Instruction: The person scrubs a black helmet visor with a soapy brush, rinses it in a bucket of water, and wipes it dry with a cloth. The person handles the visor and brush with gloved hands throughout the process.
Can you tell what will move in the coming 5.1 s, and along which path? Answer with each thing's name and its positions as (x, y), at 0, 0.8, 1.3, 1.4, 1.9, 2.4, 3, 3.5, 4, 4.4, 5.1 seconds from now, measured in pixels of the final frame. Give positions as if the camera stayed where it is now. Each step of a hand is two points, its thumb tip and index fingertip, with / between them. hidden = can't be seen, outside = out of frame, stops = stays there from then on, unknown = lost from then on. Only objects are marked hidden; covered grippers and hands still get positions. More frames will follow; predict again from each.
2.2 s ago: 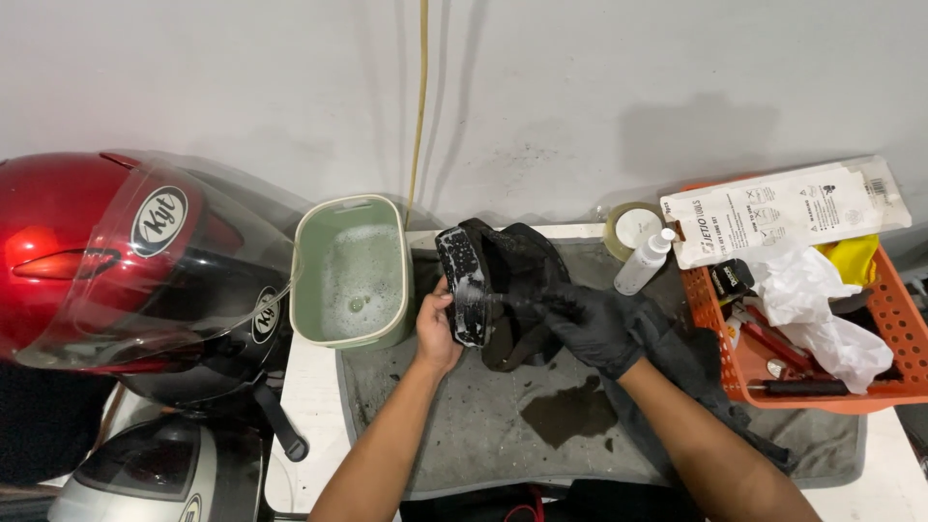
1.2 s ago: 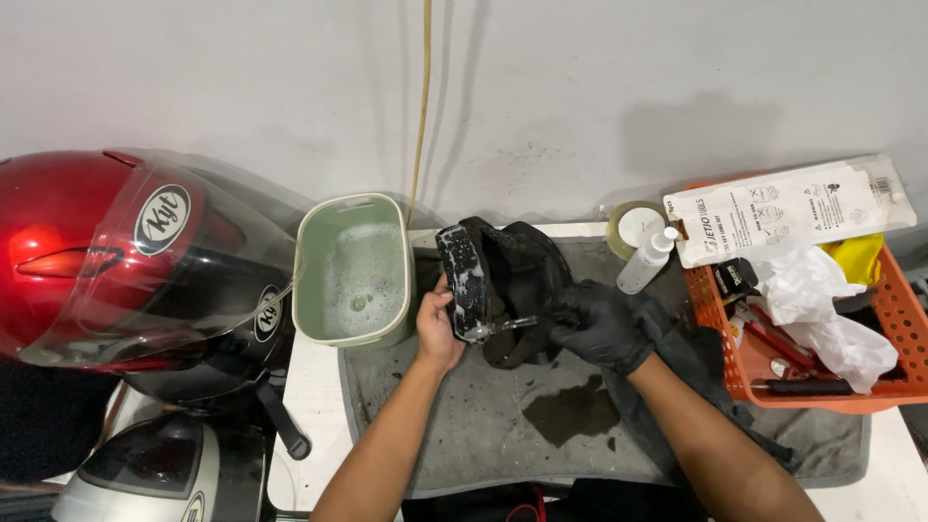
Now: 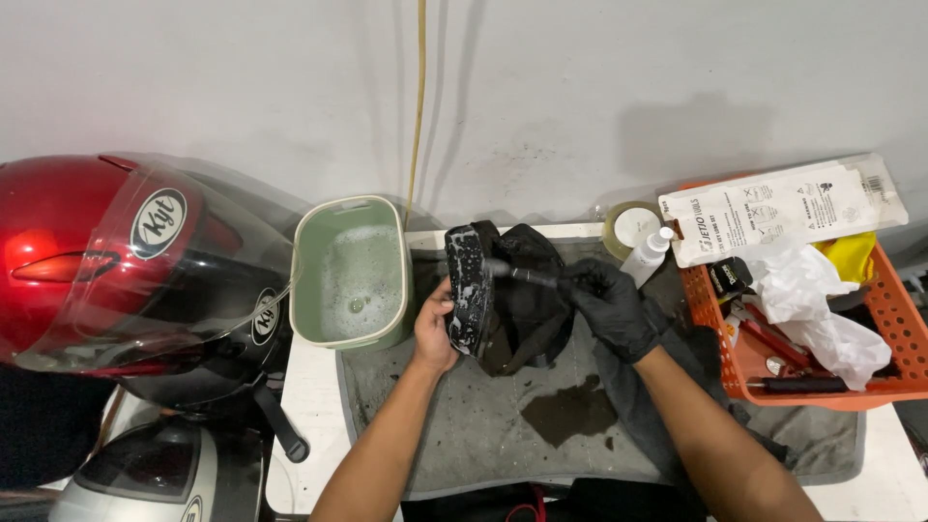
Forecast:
black padded helmet liner: (508, 297) (518, 307) stops
toothbrush: (535, 277) (535, 300) (537, 283) (535, 283) (546, 267) (545, 269) (545, 271) (540, 286) (544, 268) (538, 301) (530, 313)
left hand: (448, 304)/(465, 269) (460, 320)/(491, 285) (461, 322)/(491, 288) (462, 327)/(494, 292) (468, 329)/(500, 292) (467, 334)/(502, 296) (454, 324)/(486, 291) (456, 324)/(488, 290) (460, 327)/(491, 295) (465, 334)/(502, 298) (469, 335)/(502, 293)
right hand: (562, 283)/(563, 269) (561, 291)/(560, 287) (565, 278)/(562, 270) (568, 279)/(566, 274) (570, 267)/(569, 260) (572, 266)/(574, 264) (572, 267)/(574, 263) (567, 276)/(568, 273) (573, 267)/(571, 262) (562, 290)/(562, 286) (555, 300)/(553, 292)

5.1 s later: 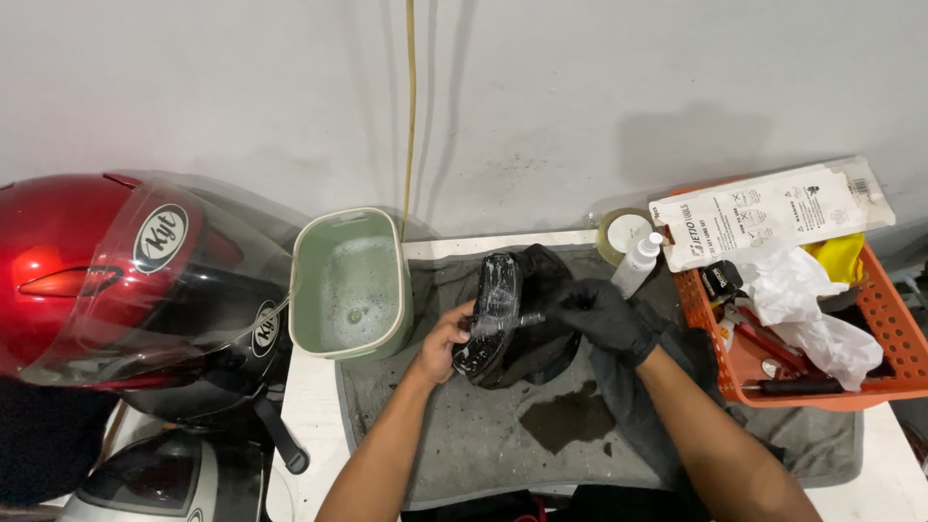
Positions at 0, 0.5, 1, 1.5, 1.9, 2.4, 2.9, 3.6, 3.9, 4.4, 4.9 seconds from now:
toothbrush: (525, 319) (528, 314) (539, 286) (543, 272) (539, 277) (538, 284) (533, 299) (532, 306) (529, 293) (536, 280) (535, 279)
left hand: (464, 342)/(497, 301) (462, 338)/(493, 299) (468, 342)/(500, 300) (472, 346)/(503, 302) (474, 347)/(503, 303) (471, 343)/(501, 302) (456, 329)/(487, 292) (449, 330)/(479, 290) (453, 328)/(483, 292) (458, 332)/(488, 296) (459, 334)/(488, 299)
right hand: (548, 306)/(547, 299) (547, 300)/(553, 297) (561, 274)/(560, 273) (568, 268)/(568, 268) (563, 271)/(565, 272) (565, 279)/(564, 275) (560, 290)/(559, 287) (553, 294)/(560, 290) (557, 282)/(556, 278) stops

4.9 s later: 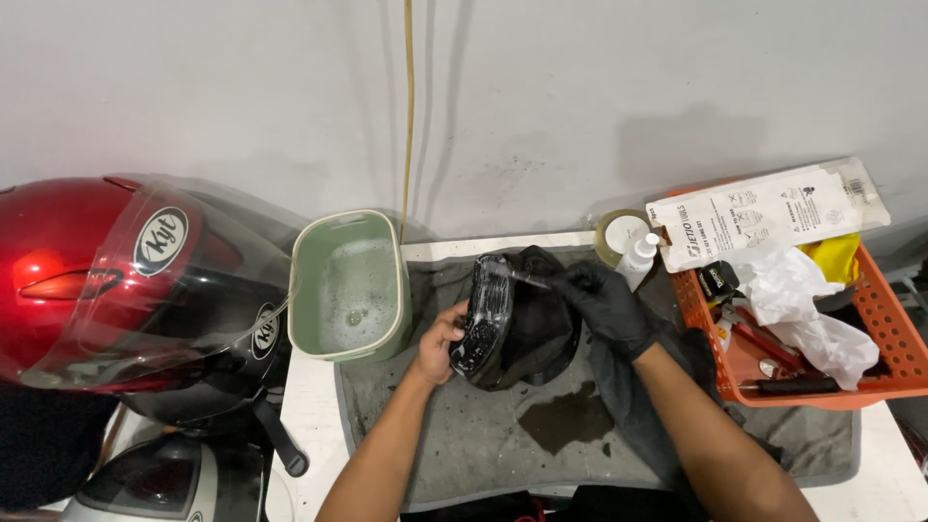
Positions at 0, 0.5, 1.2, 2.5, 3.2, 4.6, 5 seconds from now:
toothbrush: (532, 280) (534, 282) (534, 296) (535, 278) (530, 302) (533, 291) (534, 280)

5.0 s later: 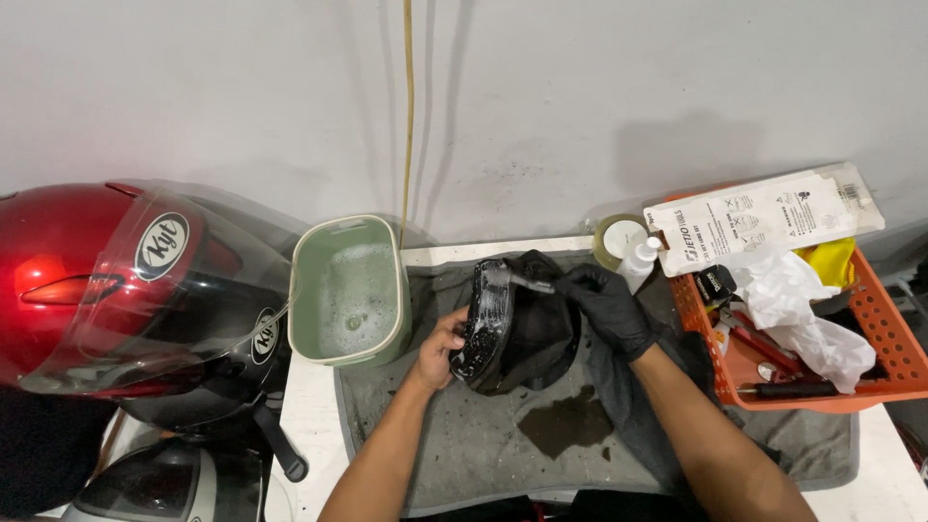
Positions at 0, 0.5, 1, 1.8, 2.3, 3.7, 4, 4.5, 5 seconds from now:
toothbrush: (534, 284) (533, 275) (529, 302) (534, 283) (537, 271) (527, 287) (524, 296) (518, 318) (511, 332)
left hand: (460, 345)/(491, 307) (461, 343)/(490, 307) (465, 349)/(496, 310) (456, 337)/(486, 300) (454, 339)/(484, 305) (457, 339)/(484, 302) (459, 339)/(484, 301) (458, 333)/(483, 294) (455, 325)/(471, 287)
right hand: (562, 276)/(561, 276) (558, 270)/(557, 270) (549, 289)/(553, 285) (560, 276)/(562, 273) (563, 269)/(565, 272) (551, 286)/(549, 279) (548, 292)/(546, 284) (545, 311)/(546, 302) (540, 318)/(537, 307)

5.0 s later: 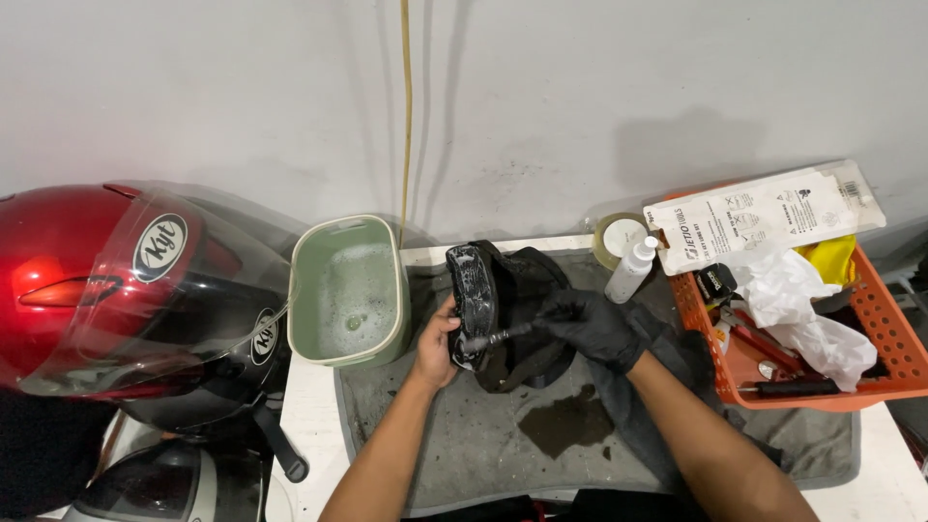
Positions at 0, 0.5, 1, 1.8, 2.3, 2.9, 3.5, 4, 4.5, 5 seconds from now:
toothbrush: (510, 332) (517, 312) (525, 298) (512, 325) (522, 299) (526, 297) (526, 299) (531, 278) (530, 306) (533, 283)
left hand: (454, 325)/(471, 286) (451, 322)/(465, 284) (449, 322)/(463, 286) (454, 325)/(470, 286) (457, 327)/(477, 284) (456, 333)/(481, 292) (454, 332)/(479, 292) (459, 336)/(485, 294) (461, 342)/(489, 304) (470, 346)/(493, 301)
right hand: (540, 318)/(536, 306) (551, 304)/(548, 293) (557, 290)/(558, 284) (541, 313)/(542, 299) (550, 295)/(547, 283) (564, 282)/(558, 279) (556, 291)/(554, 284) (561, 280)/(560, 272) (554, 295)/(553, 286) (558, 282)/(555, 276)

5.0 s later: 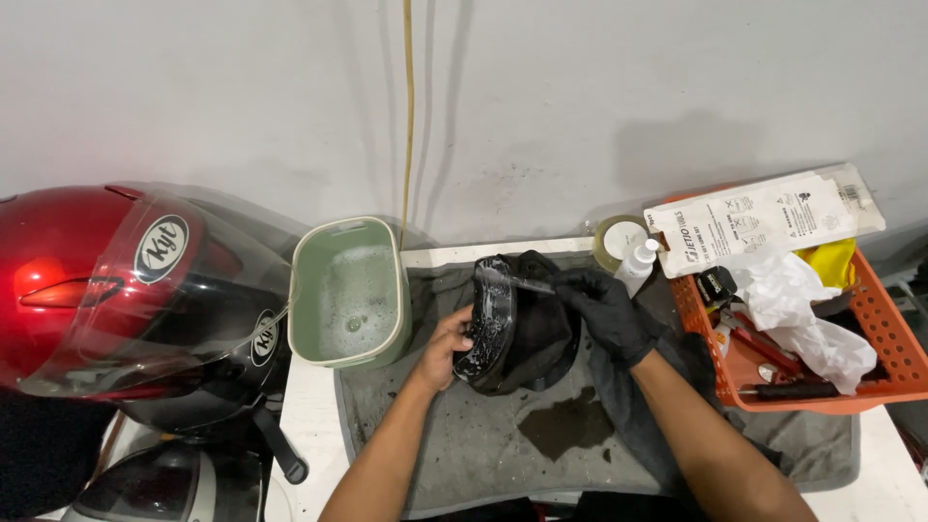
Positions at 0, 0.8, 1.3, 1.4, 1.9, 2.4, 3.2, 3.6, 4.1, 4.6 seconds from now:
toothbrush: (532, 284) (534, 287) (529, 292) (528, 299) (535, 274) (527, 315) (535, 284) (529, 284) (529, 290) (528, 303)

